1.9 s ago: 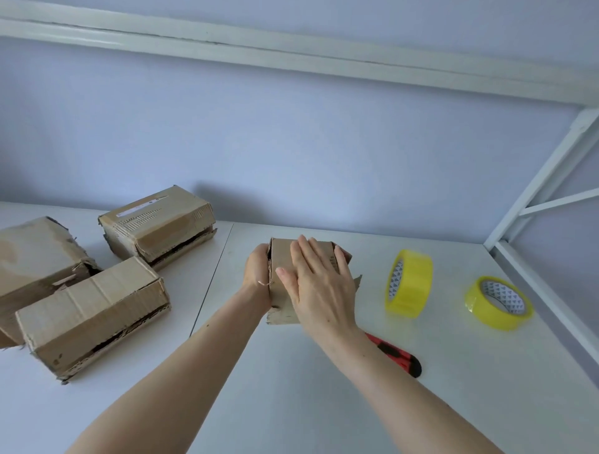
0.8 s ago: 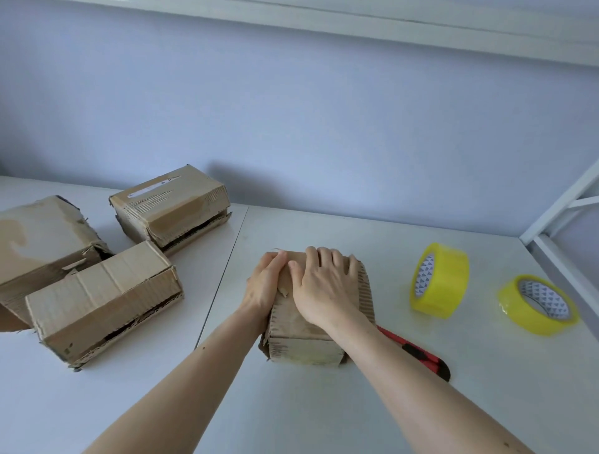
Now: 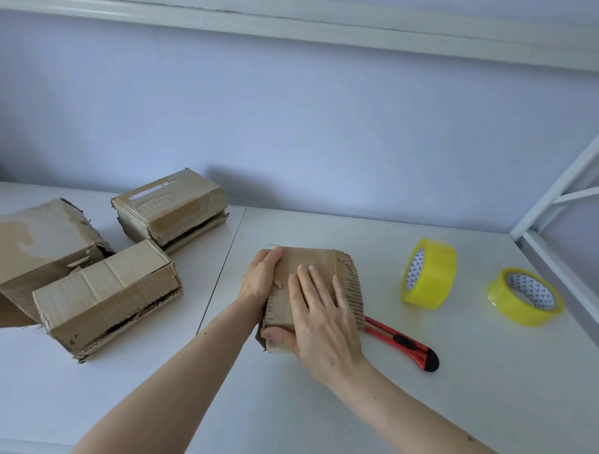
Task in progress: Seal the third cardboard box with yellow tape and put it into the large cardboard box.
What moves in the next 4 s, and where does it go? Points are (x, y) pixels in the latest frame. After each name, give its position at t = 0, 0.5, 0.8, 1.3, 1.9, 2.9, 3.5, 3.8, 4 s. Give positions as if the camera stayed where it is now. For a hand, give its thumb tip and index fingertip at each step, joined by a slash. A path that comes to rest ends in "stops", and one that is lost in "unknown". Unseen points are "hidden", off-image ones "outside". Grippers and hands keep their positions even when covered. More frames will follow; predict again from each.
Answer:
small worn cardboard box: (307, 298) (302, 300) (299, 278) (296, 266) (312, 269) (321, 270) (320, 281) stops
yellow tape roll: (430, 273) (430, 273) (430, 273) (430, 273) (430, 273) (433, 228) (348, 189) (350, 205) (349, 223)
left hand: (280, 246)/(286, 257) (257, 260)/(271, 275) (263, 254)/(280, 262) (291, 229)/(273, 231) (315, 245)/(298, 232) (330, 210)/(297, 192) (318, 145)/(353, 163) (370, 191)/(329, 173) (376, 171)/(358, 166)
right hand: (267, 326)/(299, 289) (304, 264)/(333, 249) (316, 231)/(334, 223) (284, 222)/(299, 237) (323, 233)/(322, 244) (436, 205)/(436, 198) (343, 163)/(346, 153) (351, 140)/(354, 151) (366, 105)/(369, 124)

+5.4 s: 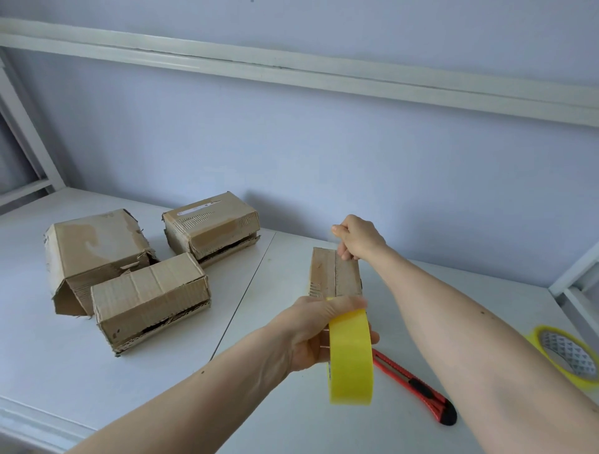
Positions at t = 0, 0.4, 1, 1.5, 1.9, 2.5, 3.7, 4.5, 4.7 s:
small worn cardboard box: (335, 281) (335, 281) (335, 281) (334, 289) (329, 291) (333, 288) (337, 252) (346, 229) (346, 227)
yellow tape roll: (350, 352) (345, 370) (338, 369) (330, 364) (323, 367) (321, 363) (324, 346) (327, 307) (327, 303)
left hand: (372, 310)/(366, 318) (364, 327)/(338, 297) (364, 346)/(330, 297) (361, 342)/(330, 292) (362, 346)/(321, 300) (348, 335)/(326, 301) (343, 306)/(314, 293) (346, 271)/(340, 267) (345, 265)/(339, 265)
right hand: (337, 226)/(342, 240) (338, 235)/(352, 240) (337, 231)/(355, 224) (312, 253)/(328, 250) (310, 255)/(330, 242) (321, 276)/(326, 253) (364, 220)/(351, 241) (356, 191)/(363, 221) (334, 202)/(370, 217)

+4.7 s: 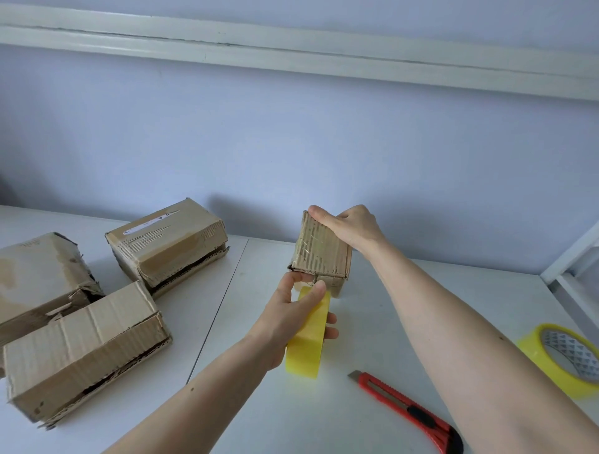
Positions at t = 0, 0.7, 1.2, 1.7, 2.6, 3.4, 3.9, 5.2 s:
small worn cardboard box: (322, 253) (319, 250) (319, 248) (316, 249) (336, 239) (330, 279) (324, 289) (325, 272)
yellow tape roll: (308, 333) (308, 313) (308, 308) (307, 306) (298, 340) (302, 385) (311, 374) (317, 341)
left hand: (327, 284)/(320, 283) (325, 271)/(319, 266) (328, 285)/(324, 256) (329, 290)/(312, 268) (325, 311)/(318, 296) (336, 337)/(331, 336) (327, 323)/(332, 337) (333, 325)/(317, 307)
right hand: (309, 207)/(351, 221) (311, 202)/(330, 222) (298, 247)/(319, 212) (296, 243)/(320, 215) (322, 195)/(345, 195) (312, 225)/(325, 247) (309, 231)/(330, 252) (345, 251)/(326, 257)

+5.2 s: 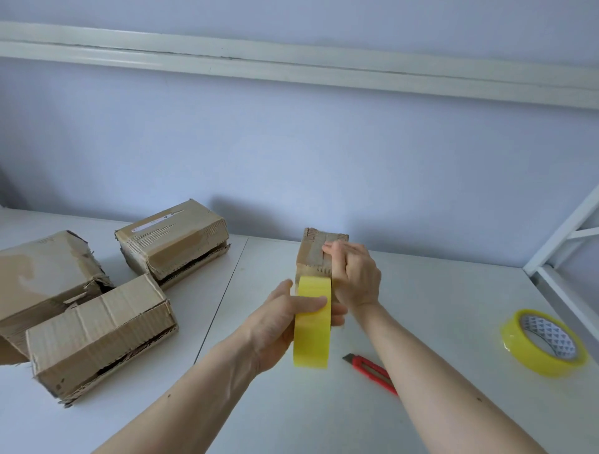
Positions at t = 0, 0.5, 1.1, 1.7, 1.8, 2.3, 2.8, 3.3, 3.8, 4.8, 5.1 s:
small worn cardboard box: (320, 262) (325, 250) (326, 237) (330, 263) stops
yellow tape roll: (313, 322) (317, 330) (315, 304) (322, 323) (324, 321) (318, 328) (317, 331) (317, 328) (319, 328) (318, 332) (314, 337)
red and black utility knife: (376, 374) (376, 374) (376, 374) (376, 374) (376, 374) (376, 374) (376, 374) (407, 394) (377, 299) (403, 386) (403, 386)
left hand: (327, 306)/(313, 294) (325, 285)/(325, 289) (331, 256)/(329, 268) (337, 266)/(346, 290) (340, 277)/(345, 292) (340, 286)/(324, 281) (337, 292)/(331, 281) (339, 301)/(327, 279) (340, 299)/(330, 287) (340, 305)/(331, 291) (335, 316)/(331, 295)
right hand: (338, 242)/(321, 249) (351, 204)/(346, 231) (352, 197)/(345, 218) (307, 222)/(319, 212) (310, 222)/(322, 210) (322, 214)/(332, 208) (365, 241)/(363, 248) (367, 373)/(381, 362) (357, 282)/(358, 278) (330, 266)/(323, 239) (334, 261)/(329, 234)

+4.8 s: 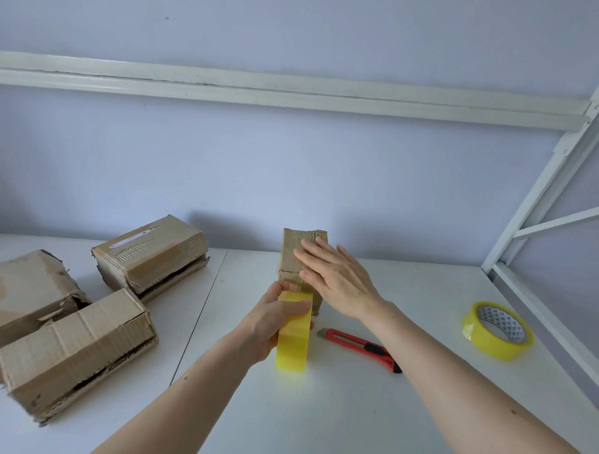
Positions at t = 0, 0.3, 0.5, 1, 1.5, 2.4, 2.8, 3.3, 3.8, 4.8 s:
yellow tape roll: (294, 331) (291, 337) (289, 338) (289, 339) (287, 339) (298, 344) (297, 344) (295, 344) (302, 336) (390, 304)
left hand: (313, 305)/(306, 293) (309, 315)/(305, 297) (306, 317)/(303, 298) (305, 318)/(301, 300) (303, 316)/(297, 297) (320, 324)/(313, 304) (318, 323)/(309, 307) (319, 326)/(310, 308) (325, 330)/(304, 281) (296, 245)/(293, 243)
right hand: (303, 269)/(296, 245) (307, 265)/(303, 241) (304, 270)/(302, 240) (293, 276)/(303, 243) (301, 273)/(306, 243) (304, 293)/(309, 276) (305, 293)/(310, 285) (295, 298)/(298, 294) (306, 290)/(315, 296) (374, 311)/(373, 296)

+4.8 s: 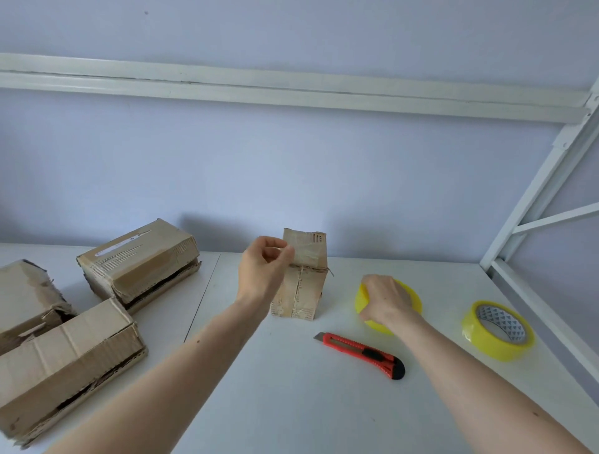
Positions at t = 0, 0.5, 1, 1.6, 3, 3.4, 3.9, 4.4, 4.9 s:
small worn cardboard box: (300, 275) (298, 274) (295, 272) (296, 273) (296, 303) (298, 303) (293, 303) (302, 312) (302, 311)
left hand: (289, 249)/(286, 247) (285, 231)/(298, 233) (281, 237)/(295, 234) (280, 233)/(303, 248) (273, 261)/(284, 262) (274, 253)/(283, 267) (266, 250)/(272, 244) (277, 256)/(290, 262) (286, 254)/(287, 257)
right hand: (372, 314)/(370, 299) (296, 225)/(311, 238) (287, 240)/(306, 232) (298, 239)/(319, 227) (288, 259)/(313, 254) (287, 265)/(309, 267) (302, 239)/(312, 243) (294, 248)/(307, 260) (303, 243)/(315, 256)

